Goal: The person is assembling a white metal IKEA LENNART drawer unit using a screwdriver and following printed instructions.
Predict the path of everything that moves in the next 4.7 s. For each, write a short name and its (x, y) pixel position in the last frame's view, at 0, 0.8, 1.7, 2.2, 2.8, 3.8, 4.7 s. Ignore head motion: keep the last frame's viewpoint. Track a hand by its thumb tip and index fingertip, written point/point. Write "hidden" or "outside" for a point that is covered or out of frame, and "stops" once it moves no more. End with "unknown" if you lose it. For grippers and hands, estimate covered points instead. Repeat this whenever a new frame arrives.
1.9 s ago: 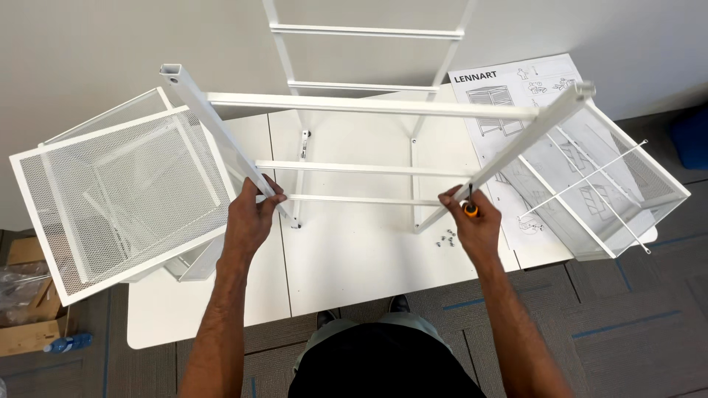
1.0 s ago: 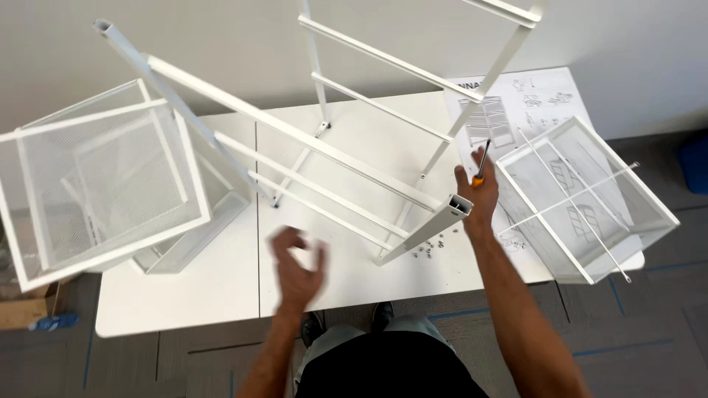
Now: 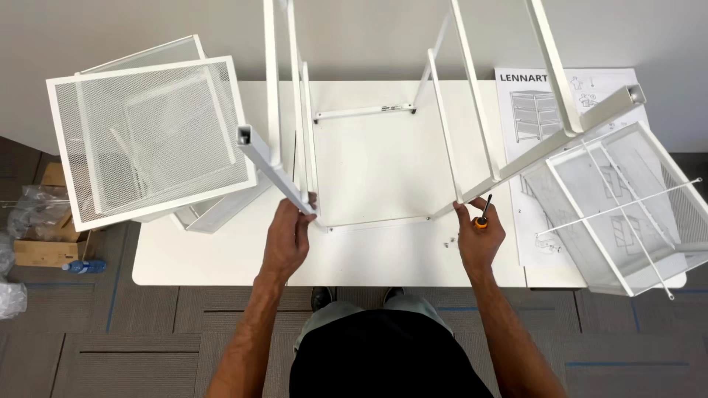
white metal drawer unit frame: (387, 122) (387, 131) (382, 137) stops
orange-handled screwdriver: (482, 218) (346, 236) (326, 225) (324, 225) stops
left hand: (312, 212)/(314, 198) (311, 233)/(312, 221) stops
right hand: (459, 204)/(469, 199) (347, 249)/(353, 235) (328, 228)/(337, 233) (326, 225)/(337, 231) (309, 214)/(323, 221) (316, 213)/(330, 230) (324, 213)/(334, 226)

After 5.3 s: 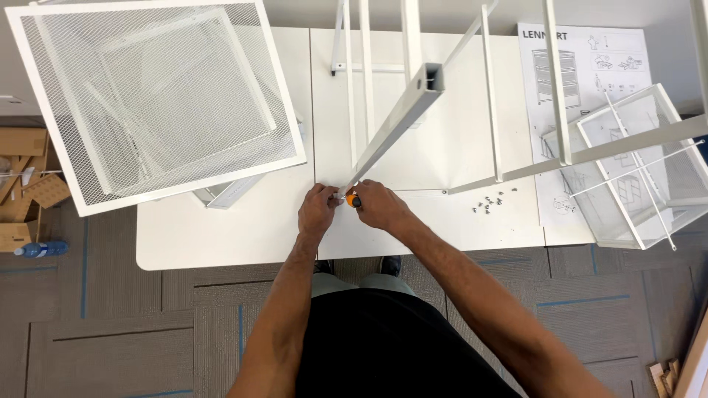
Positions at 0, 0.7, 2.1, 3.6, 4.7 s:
orange-handled screwdriver: (352, 200) (366, 184) (356, 192) stops
right hand: (361, 205)/(360, 201) (368, 195)/(369, 185) (352, 193)/(367, 196) (359, 184)/(367, 187) (360, 188)/(373, 195)

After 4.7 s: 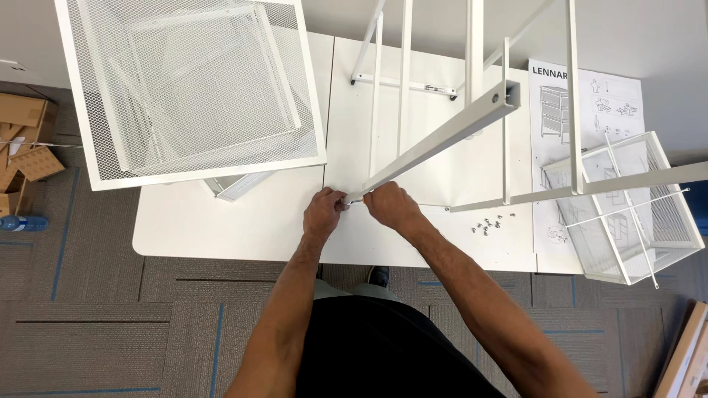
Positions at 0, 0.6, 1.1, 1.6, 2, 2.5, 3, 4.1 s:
right hand: (368, 195)/(379, 203) (369, 193)/(384, 196) (360, 190)/(374, 199) (374, 201)/(375, 198) (356, 179)/(370, 189) (364, 197)/(373, 197) (367, 185)/(374, 188) (365, 192)/(375, 195)

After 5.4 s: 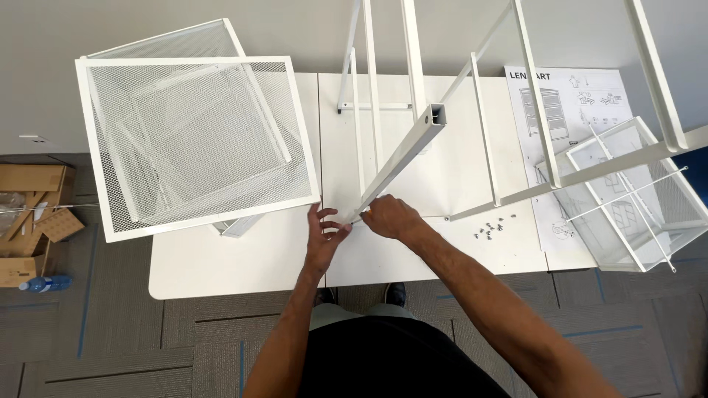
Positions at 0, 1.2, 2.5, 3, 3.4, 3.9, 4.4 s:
flat white mesh top panel: (199, 147) (206, 142) (178, 140) (177, 144) stops
left hand: (352, 225)/(320, 201) (294, 211)/(303, 208) (273, 183)/(279, 184) (278, 186)/(281, 185) (284, 185)/(280, 183) (296, 188)/(284, 183) (325, 220)/(303, 193)

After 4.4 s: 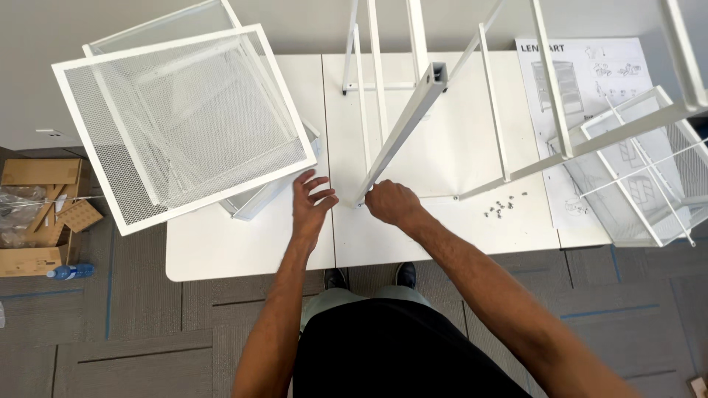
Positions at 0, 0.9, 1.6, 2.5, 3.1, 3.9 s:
orange-handled screwdriver: (366, 200) (374, 207) (380, 192) (370, 201) stops
left hand: (335, 199)/(313, 173) (357, 212)/(359, 205) (358, 208)/(361, 199) stops
right hand: (373, 195)/(384, 207) (378, 210)/(382, 210) (363, 193)/(385, 195) (374, 200)/(379, 201) (374, 197)/(382, 205) (365, 197)/(374, 186)

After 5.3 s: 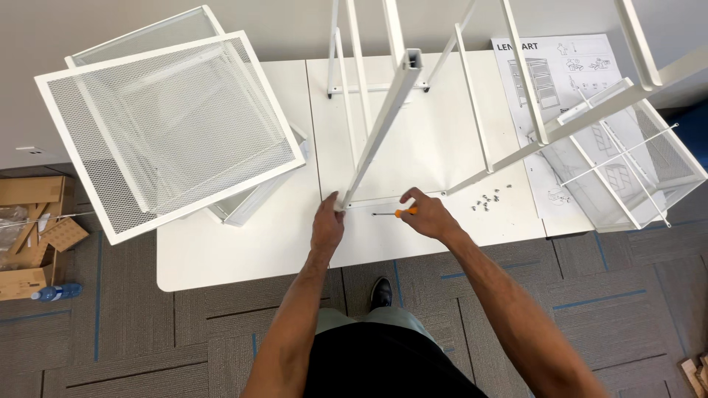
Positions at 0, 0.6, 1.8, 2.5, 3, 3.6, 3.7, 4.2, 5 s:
orange-handled screwdriver: (400, 213) (500, 216) (515, 228) (479, 223) (471, 210) (464, 205) (464, 204) (453, 206) hidden
left hand: (340, 212)/(335, 194) (433, 232)/(425, 231) (477, 224)/(468, 220) (395, 214)/(392, 198) (390, 226)/(388, 203) (387, 230)/(387, 205) stops
right hand: (404, 216)/(404, 205) (503, 220)/(503, 214) (521, 241)/(518, 230) (486, 230)/(483, 223) (473, 216)/(479, 209) (464, 210)/(471, 205) (462, 209)/(470, 203) (452, 213)/(462, 209) (456, 195)/(451, 194)

